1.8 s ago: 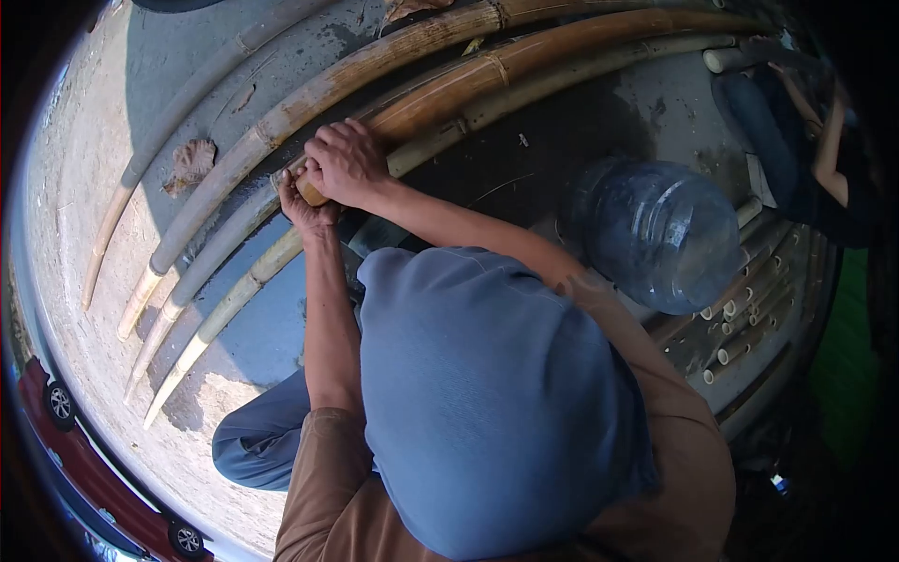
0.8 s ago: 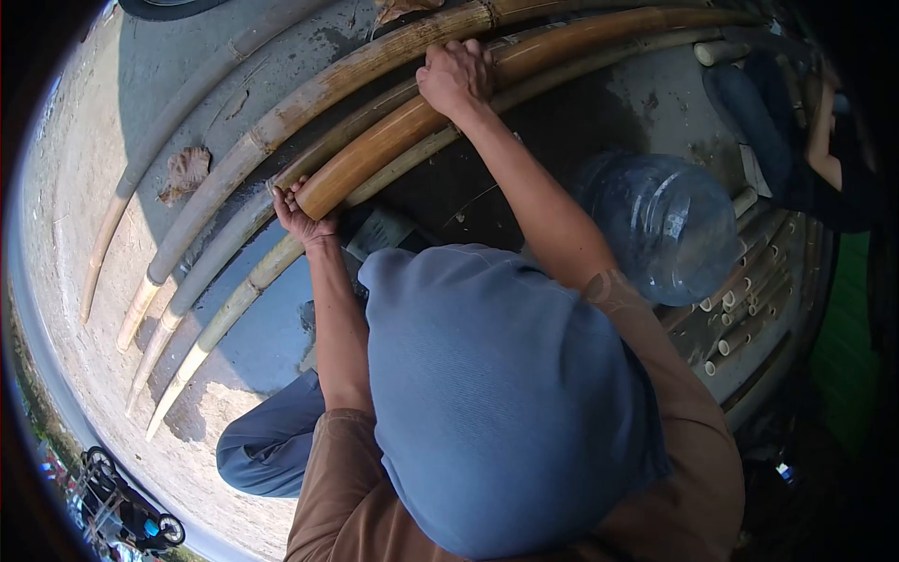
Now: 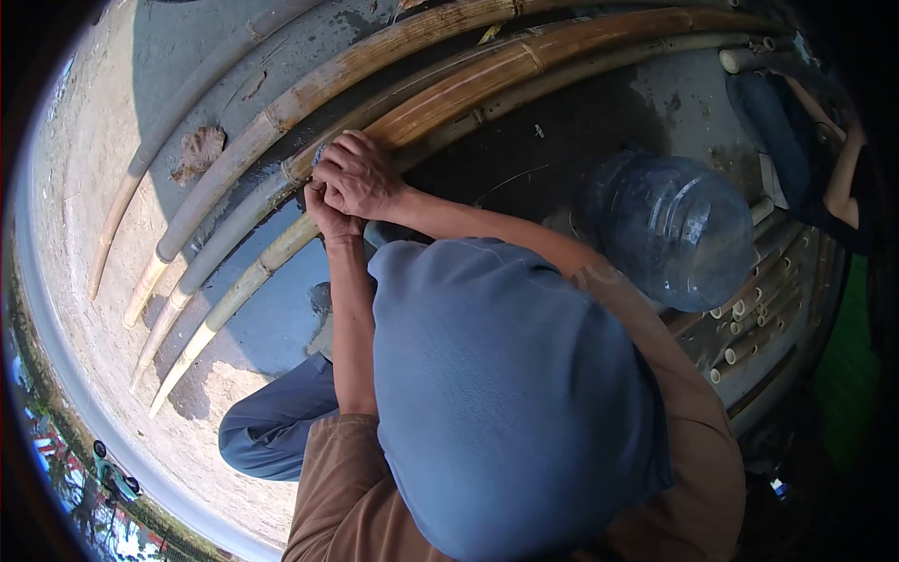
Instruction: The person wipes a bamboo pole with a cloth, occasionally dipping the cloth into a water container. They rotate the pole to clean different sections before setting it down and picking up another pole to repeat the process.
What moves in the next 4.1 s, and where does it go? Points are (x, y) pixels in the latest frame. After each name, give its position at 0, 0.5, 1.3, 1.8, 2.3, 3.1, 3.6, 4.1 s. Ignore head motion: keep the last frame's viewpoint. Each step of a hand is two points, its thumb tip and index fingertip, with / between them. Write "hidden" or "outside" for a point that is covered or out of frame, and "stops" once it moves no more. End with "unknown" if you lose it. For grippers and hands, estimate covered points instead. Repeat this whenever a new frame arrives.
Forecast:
small blue-gray scrubbing cloth: (322, 153) (364, 129) (438, 95) (356, 157) (331, 151) (443, 72) (372, 128) (334, 145)
left hand: (316, 177)/(332, 156) (314, 153)/(337, 144) (320, 159)/(339, 154) (327, 159)/(335, 160) (335, 153)/(331, 150) (314, 144)/(350, 148) (313, 153)/(333, 149) (330, 167)/(341, 155)
right hand: (331, 172)/(329, 165) (357, 138)/(353, 131) (426, 91)/(428, 84) (358, 153)/(357, 143) (343, 174)/(340, 165) (439, 75)/(438, 61) (375, 132)/(371, 120) (339, 173)/(333, 159)

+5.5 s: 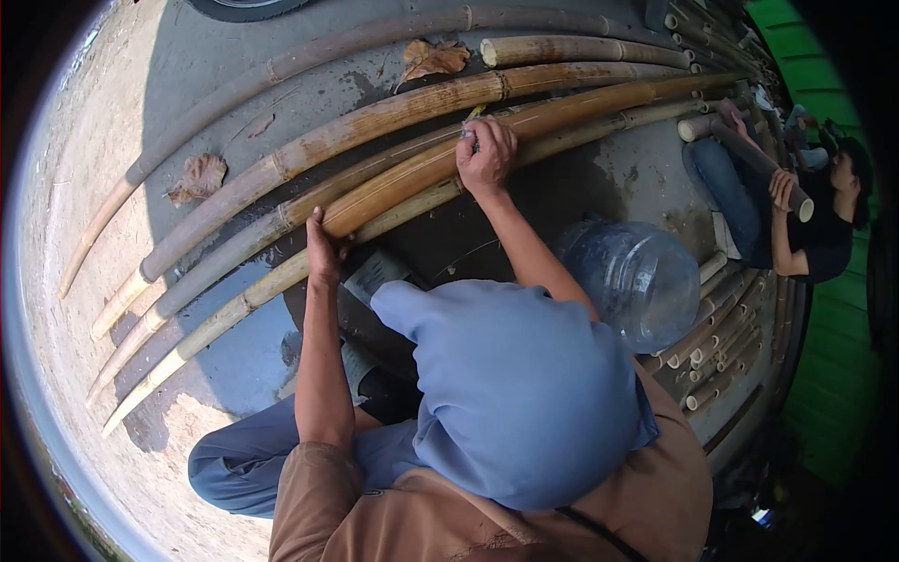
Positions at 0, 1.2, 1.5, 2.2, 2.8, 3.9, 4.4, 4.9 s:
golden brown bamboo pole: (523, 124) (464, 152) (477, 147) (476, 139) (481, 132) (484, 132) (514, 128) (520, 118)
small blue-gray scrubbing cloth: (469, 135) (481, 128) (326, 216) (366, 183) (395, 163) (338, 192) (339, 201) (388, 155)
right hand: (458, 137)/(459, 129) (465, 132)/(465, 124) (333, 225)/(330, 217) (369, 190)/(366, 178) (390, 158)/(390, 149) (342, 204)/(341, 193) (348, 213)/(349, 203) (386, 173)/(388, 163)

